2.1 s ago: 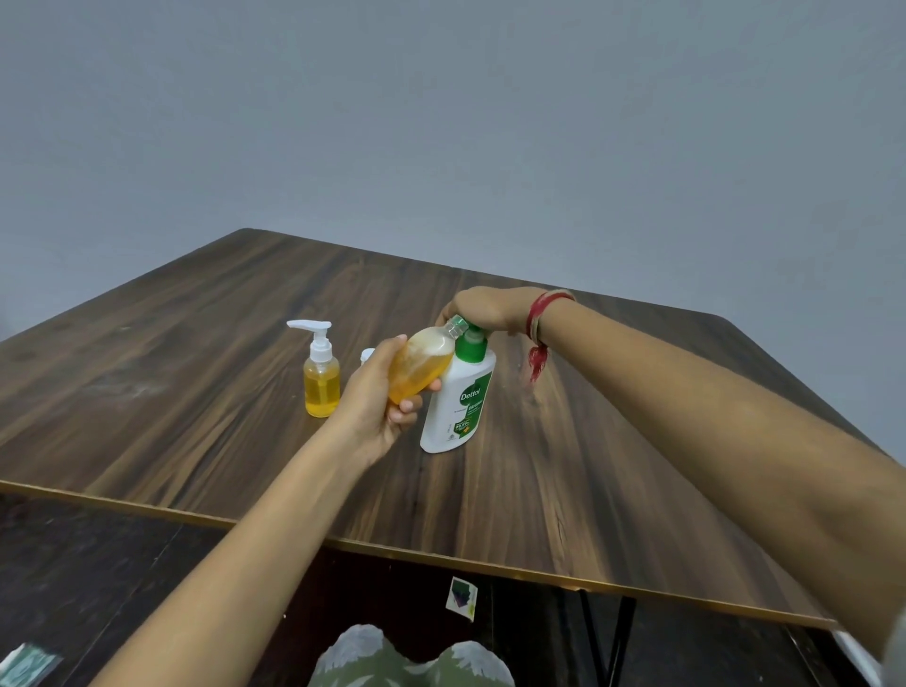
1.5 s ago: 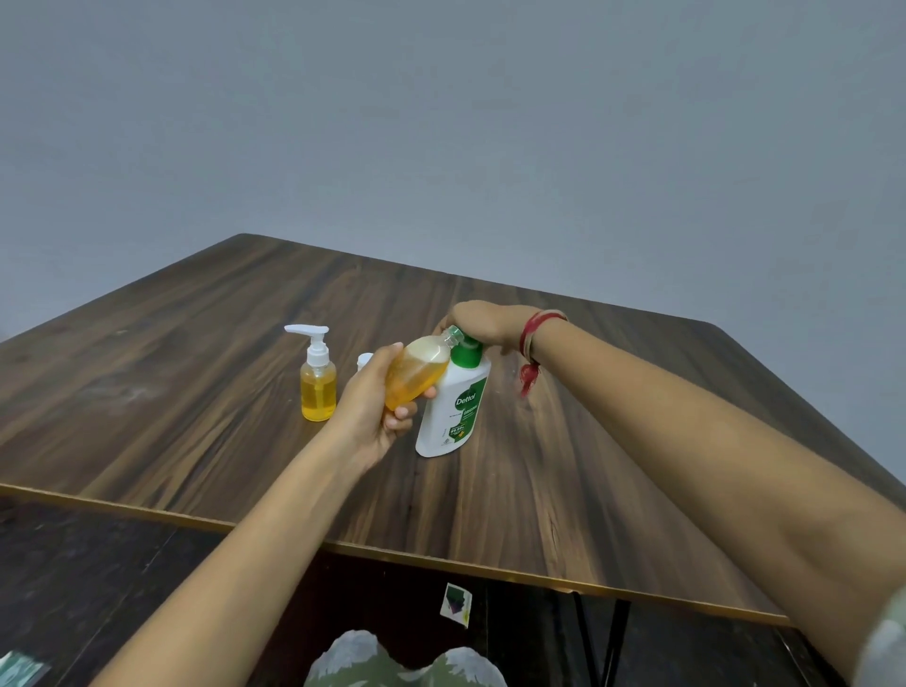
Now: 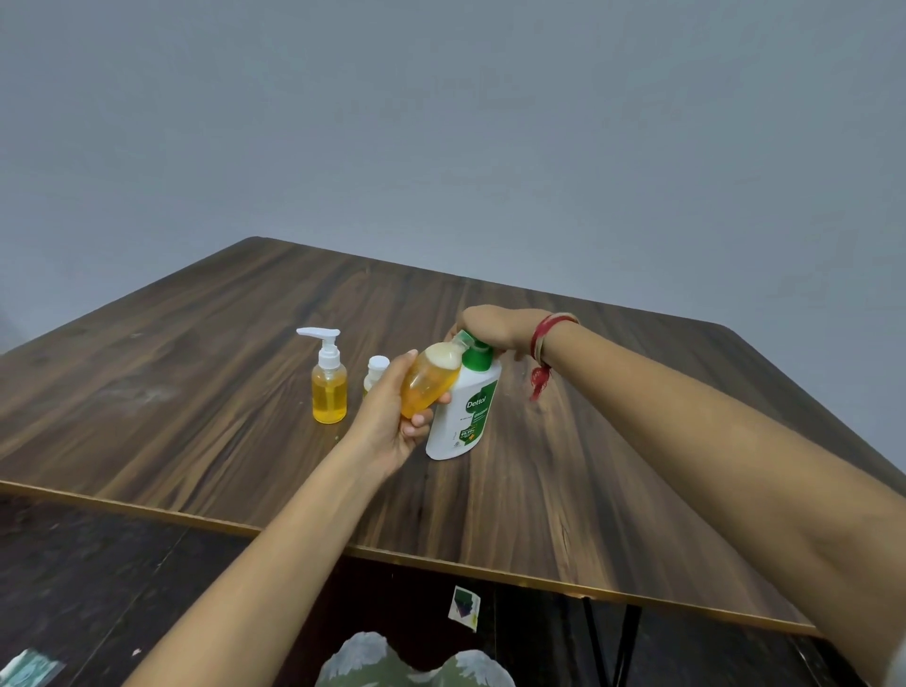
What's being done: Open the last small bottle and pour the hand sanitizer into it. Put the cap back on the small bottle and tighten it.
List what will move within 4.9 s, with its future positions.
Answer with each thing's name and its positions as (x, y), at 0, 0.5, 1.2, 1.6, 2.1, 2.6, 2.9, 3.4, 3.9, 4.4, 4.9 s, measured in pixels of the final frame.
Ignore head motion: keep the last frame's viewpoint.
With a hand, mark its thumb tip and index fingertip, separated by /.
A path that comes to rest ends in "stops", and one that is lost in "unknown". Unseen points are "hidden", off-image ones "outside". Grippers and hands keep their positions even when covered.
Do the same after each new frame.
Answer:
small clear oval bottle: (430, 378) (432, 377) (430, 376) (406, 380) (342, 387) (282, 422) (261, 430) (306, 412) (441, 420) (453, 414) (449, 420)
green bottle cap: hidden hidden (353, 447) (353, 447) (353, 447) (353, 447) (355, 444) (429, 394) (467, 344) (472, 352) (469, 364)
left hand: (417, 355)/(439, 374) (420, 355)/(443, 377) (420, 354)/(453, 379) (380, 358)/(422, 375) (316, 370)/(371, 373) (293, 432)/(314, 396) (276, 441)/(292, 394) (323, 424)/(337, 382) (459, 430)/(463, 399) (472, 419)/(478, 388) (470, 419)/(474, 390)
right hand: (469, 337)/(467, 343) (469, 335)/(465, 353) (467, 328)/(462, 342) (454, 288)/(448, 322) (483, 217)/(466, 239) (354, 445)/(346, 424) (353, 458)/(338, 428) (425, 408)/(412, 377) (457, 363)/(453, 318) (468, 365)/(450, 326) (428, 392)/(460, 304)

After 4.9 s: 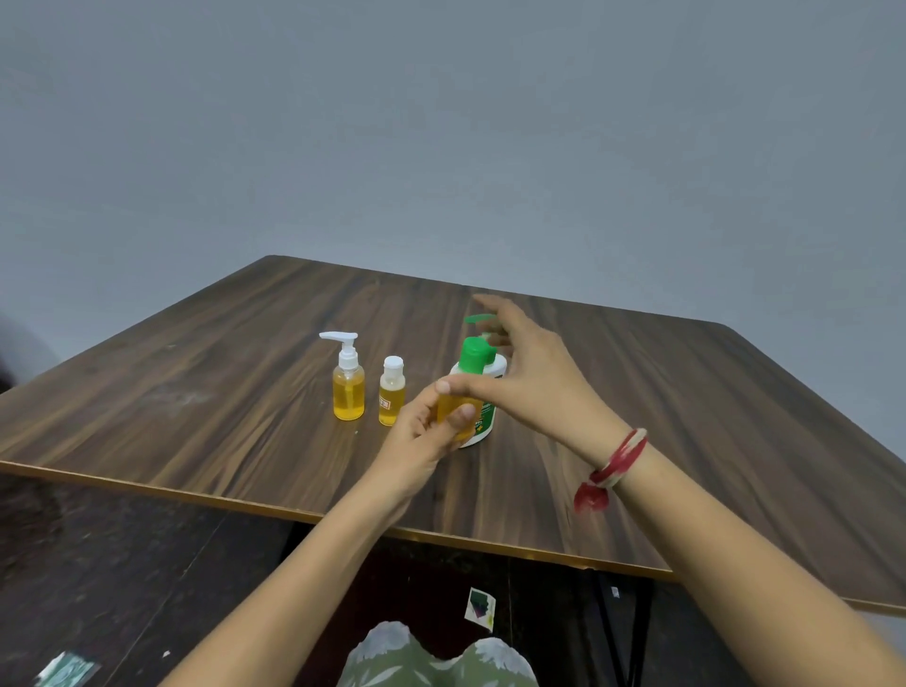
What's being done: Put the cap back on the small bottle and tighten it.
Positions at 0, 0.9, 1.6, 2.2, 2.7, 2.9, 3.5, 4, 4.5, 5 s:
small clear oval bottle: (459, 407) (466, 399) (458, 402) (458, 403) (461, 404) (458, 405) (456, 408) (446, 415) (423, 409) (418, 417)
green bottle cap: (474, 354) (479, 356) (470, 357) (471, 357) (471, 357) (471, 356) (464, 361) (455, 370) (432, 374) (420, 383)
left hand: (477, 405)/(480, 380) (479, 404)/(482, 381) (469, 407)/(475, 382) (478, 404)/(477, 380) (477, 407)/(477, 383) (465, 411)/(471, 381) (467, 410)/(472, 387) (462, 417)/(464, 395) (435, 417)/(436, 397) (423, 423)/(422, 402)
right hand: (439, 378)/(465, 304) (475, 367)/(461, 341) (471, 375)/(448, 342) (469, 383)/(450, 352) (464, 369)/(448, 345) (448, 377)/(464, 351) (464, 375)/(450, 345) (448, 383)/(447, 353) (474, 387)/(478, 357) (501, 401)/(503, 383)

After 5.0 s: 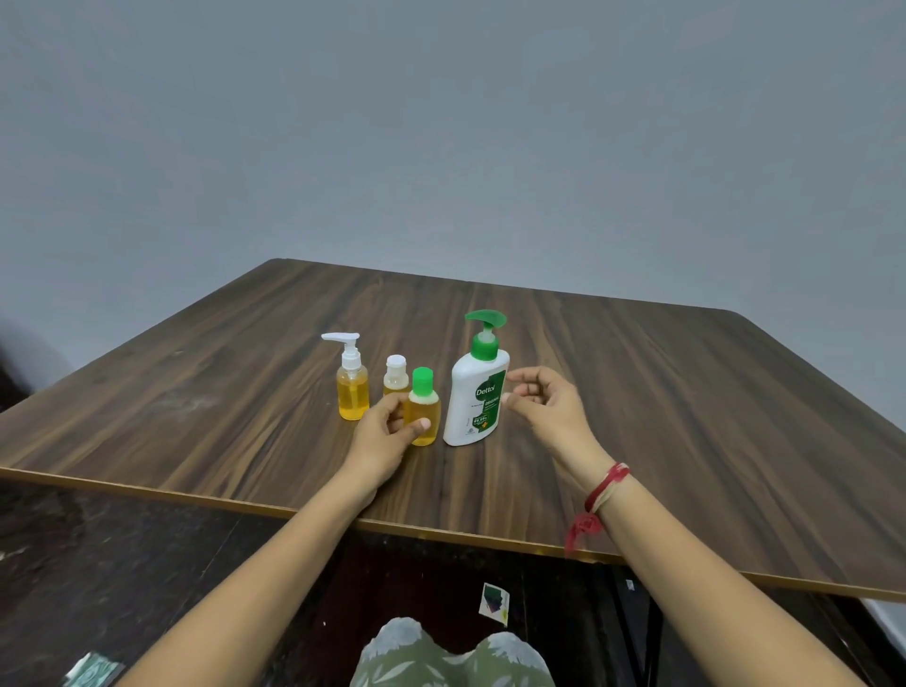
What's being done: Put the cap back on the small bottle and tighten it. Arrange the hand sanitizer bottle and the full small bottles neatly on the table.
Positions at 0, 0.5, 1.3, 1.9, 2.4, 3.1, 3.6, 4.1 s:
white Dettol pump bottle: (477, 390) (477, 390) (489, 351) (517, 195) (506, 105) (436, 207) (432, 232) (433, 236)
left hand: (427, 421)/(425, 400) (424, 418)/(411, 396) (488, 383)/(455, 368) (498, 275)/(477, 265) (481, 182)/(463, 176) (429, 236)/(430, 231) (423, 250)/(424, 245) (419, 253)/(413, 240)
right hand: (505, 397)/(506, 378) (515, 415)/(520, 393) (485, 396)/(473, 356) (503, 286)/(484, 260) (492, 181)/(475, 166) (434, 241)/(440, 228) (430, 253)/(438, 242) (431, 251)/(444, 237)

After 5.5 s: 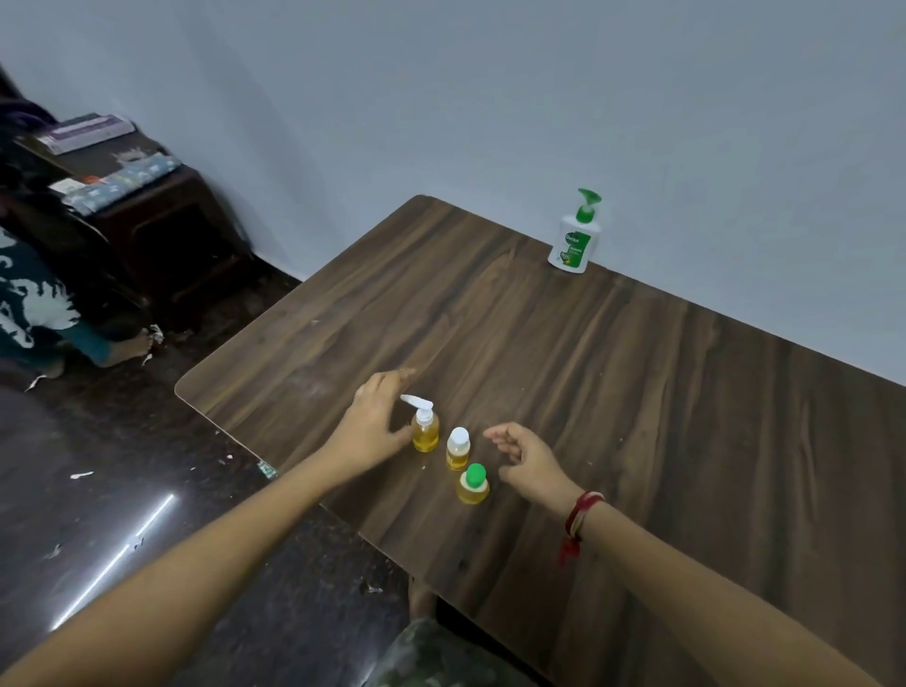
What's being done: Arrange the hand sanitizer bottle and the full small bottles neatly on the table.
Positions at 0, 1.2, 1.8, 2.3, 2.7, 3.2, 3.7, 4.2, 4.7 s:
small clear oval bottle: (473, 487) (473, 487) (473, 487) (473, 487) (473, 487) (473, 487) (473, 487) (473, 490) (534, 438)
green bottle cap: (476, 475) (476, 475) (476, 475) (476, 475) (476, 475) (476, 475) (476, 475) (474, 474) (543, 419)
small bottle with white pump: (425, 428) (530, 313) (608, 259) stops
tiny bottle with white cap: (457, 449) (457, 449) (457, 449) (457, 449) (457, 449) (457, 449) (457, 449) (458, 448) (489, 414)
left hand: (410, 430)/(413, 374) (535, 337)/(528, 312) (582, 278)/(574, 245) (572, 284)/(566, 260) (559, 294)/(556, 273) (491, 328)/(493, 313) (425, 447)/(443, 416) (458, 466)/(458, 439) (488, 426)/(490, 405)
right hand: (504, 476)/(484, 440) (517, 336)/(528, 302) (591, 270)/(607, 258) (592, 275)/(607, 264) (592, 276)/(614, 263) (568, 334)/(584, 323) (516, 468)/(517, 438) (467, 505)/(474, 473) (531, 446)/(536, 426)

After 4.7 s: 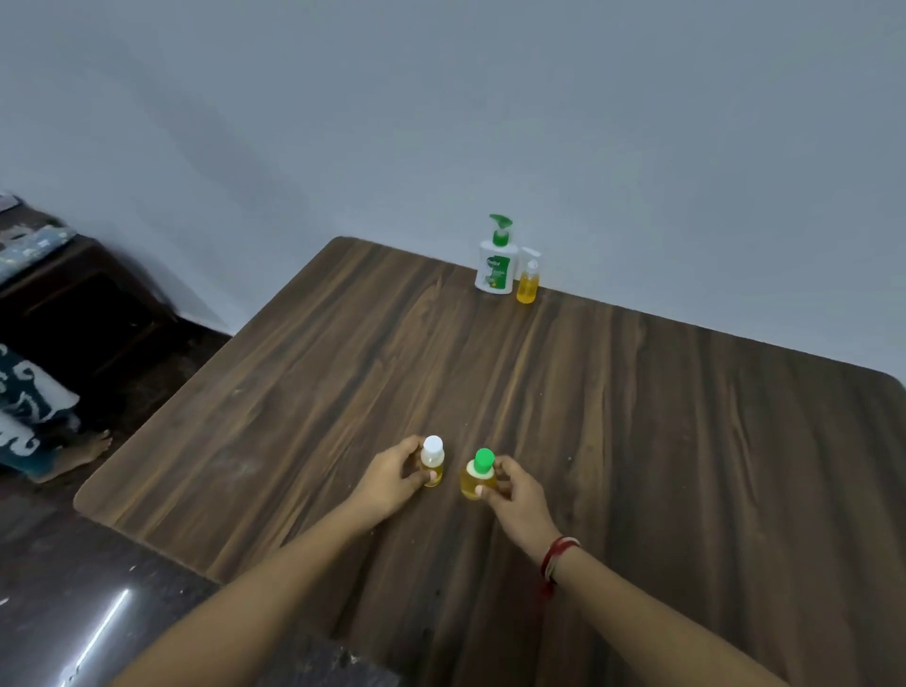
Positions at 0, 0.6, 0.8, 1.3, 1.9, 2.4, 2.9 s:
small clear oval bottle: (478, 480) (578, 323) (585, 311) (557, 294) (549, 287) stops
green bottle cap: (484, 459) (586, 307) (594, 296) (564, 281) (553, 274) stops
tiny bottle with white cap: (432, 462) (535, 316) (545, 300) (535, 307) (537, 304) (566, 296) (573, 295)
left hand: (432, 475)/(431, 452) (533, 323)/(538, 310) (544, 307)/(549, 293) (536, 315)/(538, 297) (538, 312)/(540, 294) (547, 313)/(546, 288) (529, 316)/(531, 296)
right hand: (477, 488)/(479, 466) (577, 330)/(582, 316) (585, 316)/(590, 304) (559, 298)/(562, 290) (559, 307)/(571, 288) (559, 303)/(566, 289) (564, 301)/(576, 290)

